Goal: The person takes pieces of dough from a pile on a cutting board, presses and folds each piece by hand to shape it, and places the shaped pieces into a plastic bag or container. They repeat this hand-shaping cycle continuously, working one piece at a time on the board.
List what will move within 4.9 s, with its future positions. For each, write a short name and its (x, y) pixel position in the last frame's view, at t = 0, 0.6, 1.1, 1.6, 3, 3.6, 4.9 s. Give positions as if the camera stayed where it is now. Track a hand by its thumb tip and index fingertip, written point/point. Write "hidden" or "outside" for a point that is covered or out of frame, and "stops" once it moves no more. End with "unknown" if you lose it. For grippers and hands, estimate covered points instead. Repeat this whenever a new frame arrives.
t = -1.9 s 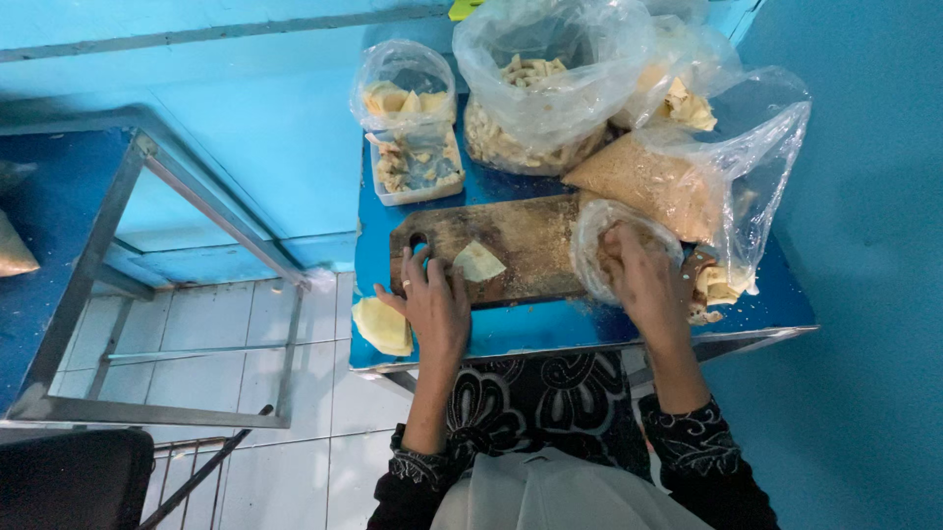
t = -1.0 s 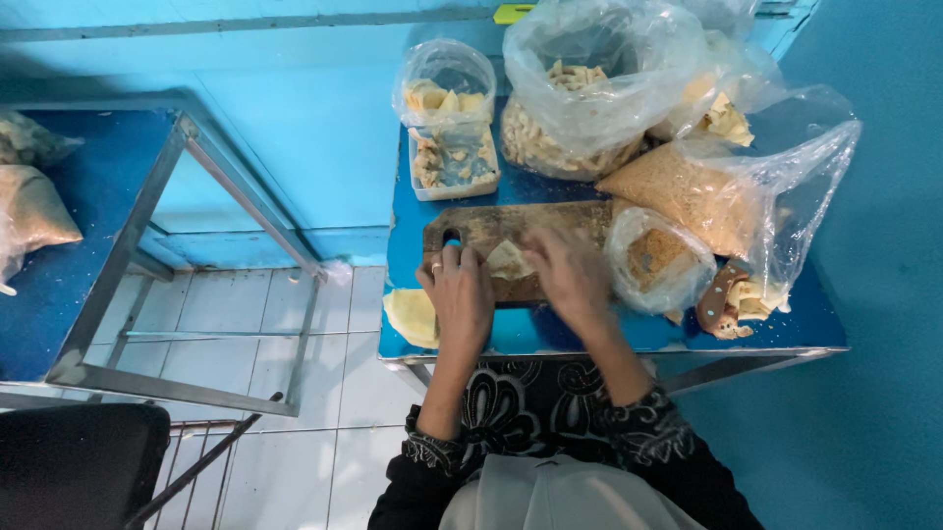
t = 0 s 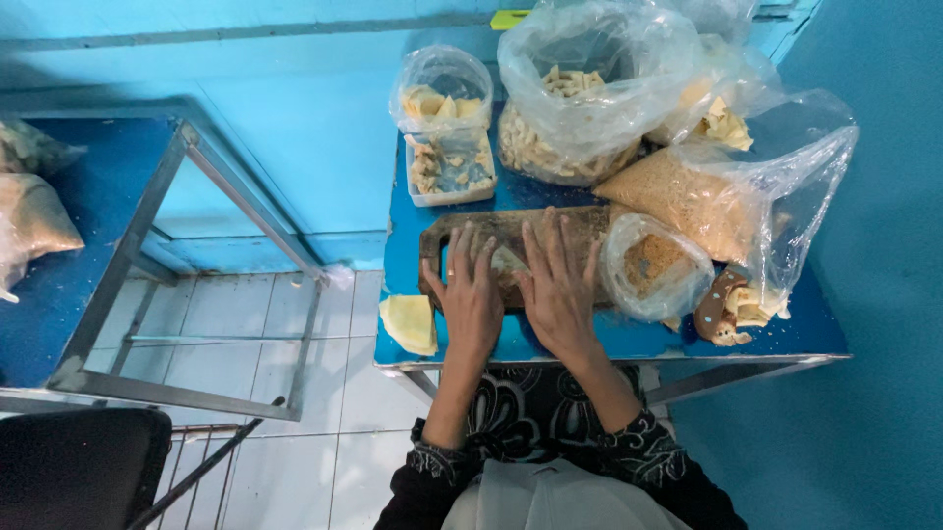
left hand: (488, 276)/(490, 241) (504, 280)/(500, 240) stops

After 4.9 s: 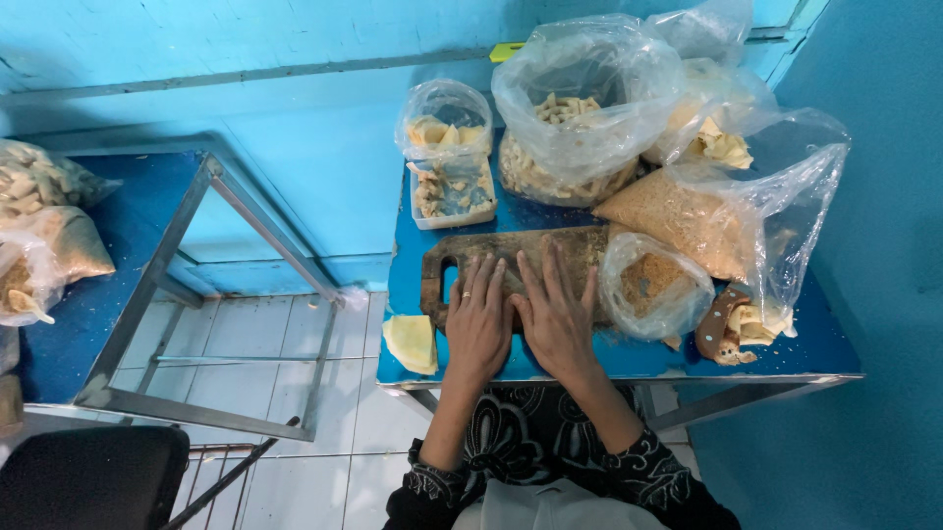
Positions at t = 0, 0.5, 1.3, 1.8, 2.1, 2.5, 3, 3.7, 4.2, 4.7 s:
left hand: (508, 298)/(500, 260) (508, 297)/(500, 260) (490, 296)/(491, 263) (479, 289)/(474, 289) (479, 291)/(468, 289) (483, 290)/(474, 287) (483, 290)/(474, 285) (488, 290)/(485, 275) (480, 296)/(479, 274) (492, 287)/(485, 279)
right hand: (514, 296)/(522, 254) (514, 295)/(520, 254) (520, 293)/(525, 256) (536, 300)/(519, 277) (532, 304)/(512, 289) (543, 303)/(525, 282) (524, 294)/(533, 286) (535, 297)/(530, 280) (529, 291)/(513, 280) (540, 299)/(542, 284)

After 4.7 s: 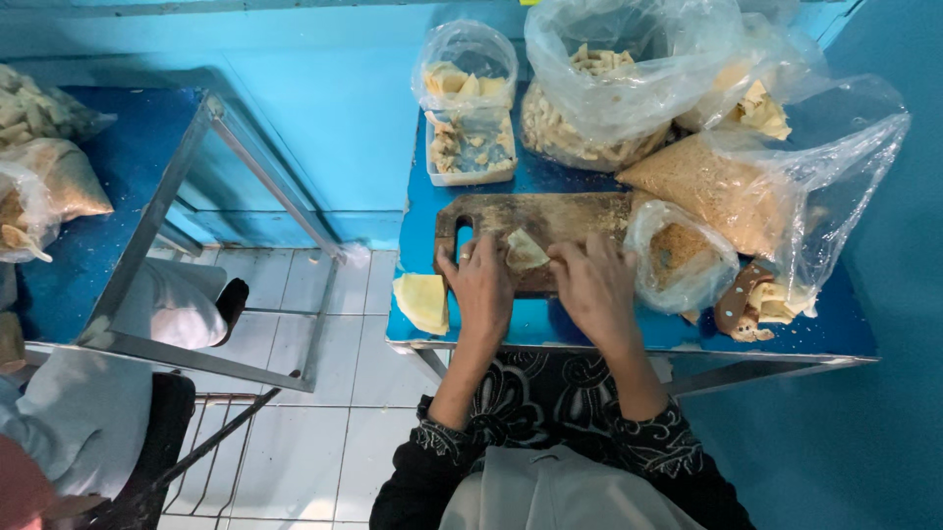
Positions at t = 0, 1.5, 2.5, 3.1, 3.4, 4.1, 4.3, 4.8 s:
pale dough wrapper with filling: (525, 250) (520, 243) stops
left hand: (503, 252)/(496, 242) (502, 255)/(503, 232) (507, 256)/(508, 241) (508, 245)/(508, 236) (504, 249)/(508, 233) (479, 249)/(479, 224) (501, 239)/(506, 229) (503, 242)/(509, 231)
right hand: (552, 266)/(555, 251) (535, 264)/(531, 254) (525, 257)/(530, 247) (523, 254)/(530, 243) (523, 245)/(531, 236) (527, 217)/(532, 209) (527, 218)/(533, 209) (532, 245)/(532, 237)

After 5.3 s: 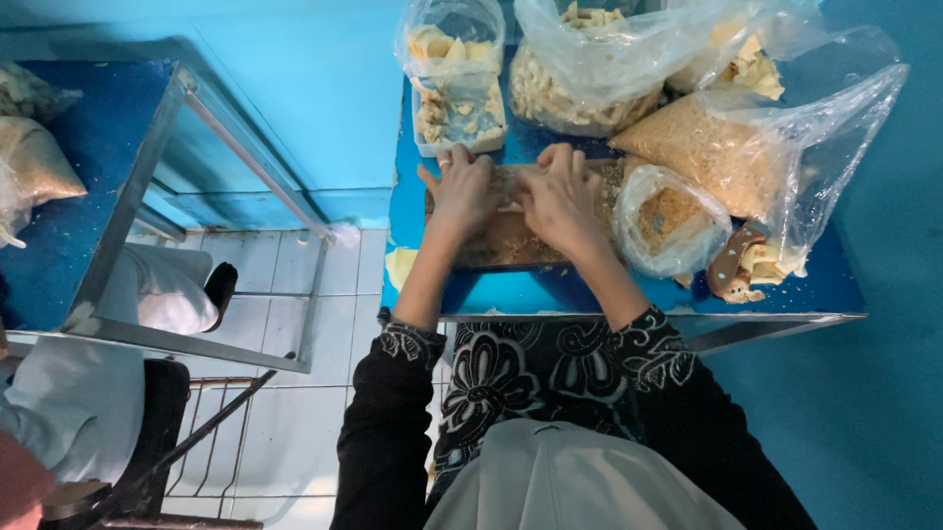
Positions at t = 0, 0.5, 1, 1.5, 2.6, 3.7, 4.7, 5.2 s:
pale dough wrapper with filling: (510, 203) (508, 200) (577, 52) hidden hidden hidden hidden hidden
stack of yellow dough wrappers: (401, 266) (401, 266) (401, 266) (401, 266) (511, 216) (512, 248) (510, 259) (442, 271)
pale wedge-shaped dough wrapper: hidden hidden hidden hidden hidden hidden (541, 244) (506, 214)
left hand: (502, 203)/(486, 174) (465, 208)/(466, 193) (611, 355)/(588, 294) (606, 255)/(594, 189) (454, 253)/(447, 242) (491, 252)/(499, 240) (492, 255)/(494, 244) (426, 270)/(430, 257)
right hand: (522, 199)/(524, 192) (513, 206)/(519, 199) (595, 70)/(594, 59) unknown

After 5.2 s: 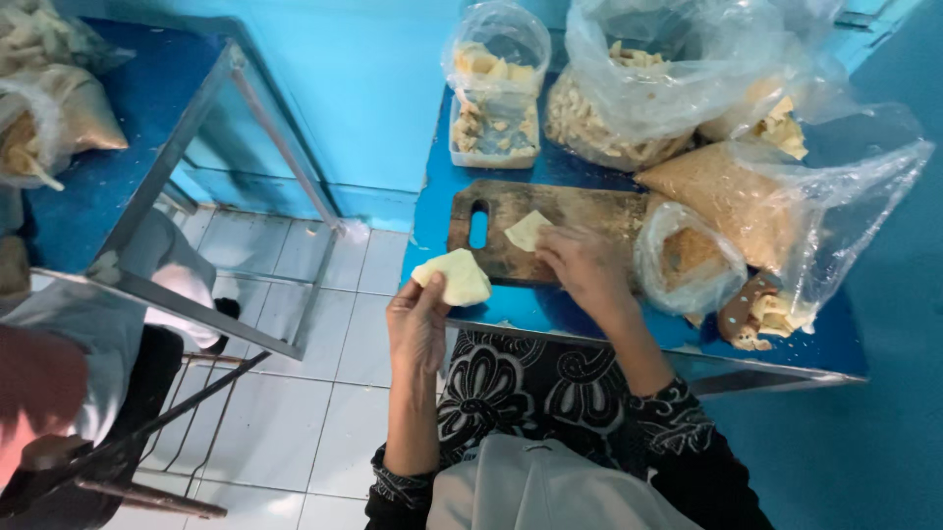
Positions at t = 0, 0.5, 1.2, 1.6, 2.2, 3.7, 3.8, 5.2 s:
stack of yellow dough wrappers: (454, 277) (478, 269) (491, 285) (493, 280) (455, 284) (439, 279) (439, 279) hidden
pale wedge-shaped dough wrapper: hidden hidden (507, 279) (505, 280) (556, 213) (552, 224) (552, 224) (561, 227)
left hand: (436, 274)/(442, 262) (455, 276)/(478, 268) (491, 285)/(480, 262) (506, 288)/(494, 264) (449, 284)/(422, 242) (506, 218)/(508, 210) (506, 218)/(508, 211) (464, 255)/(474, 225)
right hand: (539, 254)/(541, 239) (498, 286)/(498, 267) (526, 266)/(520, 267) (522, 286)/(518, 278) (560, 240)/(553, 230) (549, 213)/(551, 206) (553, 218)/(552, 212) (519, 284)/(521, 274)

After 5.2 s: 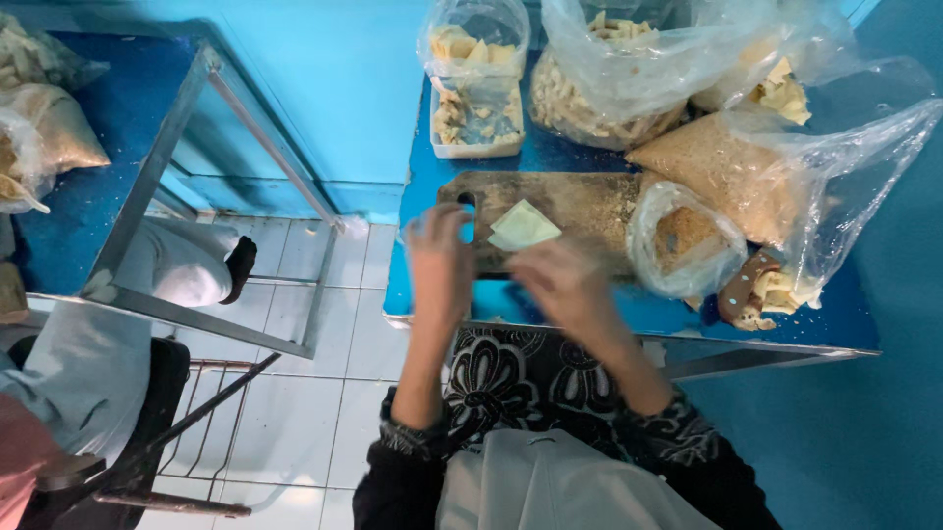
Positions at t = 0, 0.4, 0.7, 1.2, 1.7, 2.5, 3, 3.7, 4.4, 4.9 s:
pale wedge-shaped dough wrapper: hidden hidden hidden (466, 274) (517, 276) (522, 227) (521, 226) (532, 230) stops
left hand: (457, 249)/(465, 219) (418, 273)/(409, 257) (438, 282)/(434, 278) (450, 287)/(426, 252) (473, 294)/(447, 243) (518, 226)/(524, 204) (495, 258)/(503, 248) (542, 273)/(511, 247) (550, 283)/(514, 257) (548, 283)/(517, 252)
right hand: (514, 276)/(515, 266) (463, 296)/(467, 289) (470, 295)/(473, 283) (477, 271)/(478, 265) (528, 282)/(527, 285) (537, 233)/(534, 221) (540, 261)/(531, 252) (510, 123)/(487, 117) (490, 125)/(477, 120) (523, 142)/(502, 151)

